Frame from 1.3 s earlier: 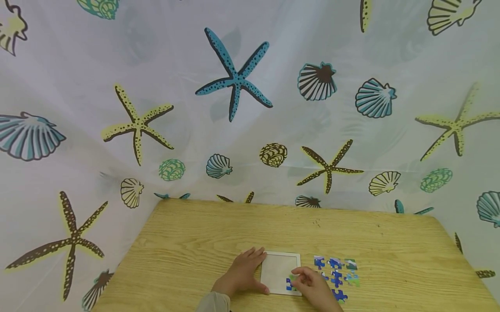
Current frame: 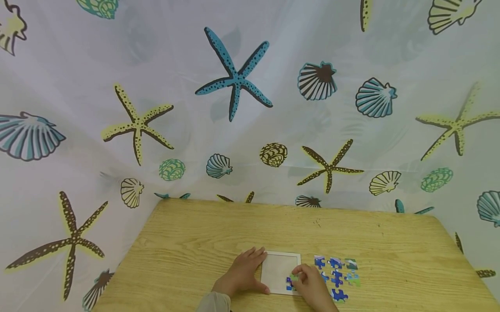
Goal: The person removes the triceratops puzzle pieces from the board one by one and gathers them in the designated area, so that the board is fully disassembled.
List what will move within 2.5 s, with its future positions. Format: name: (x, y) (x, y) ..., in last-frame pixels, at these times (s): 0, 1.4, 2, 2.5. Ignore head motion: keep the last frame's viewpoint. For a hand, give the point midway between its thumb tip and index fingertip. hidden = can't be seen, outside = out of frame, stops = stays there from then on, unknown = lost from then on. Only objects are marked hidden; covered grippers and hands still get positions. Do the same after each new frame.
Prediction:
blue and green jigsaw puzzle piece: (291, 283) (312, 283) (351, 291) hidden
right hand: (274, 266) (295, 263) (329, 271) unknown

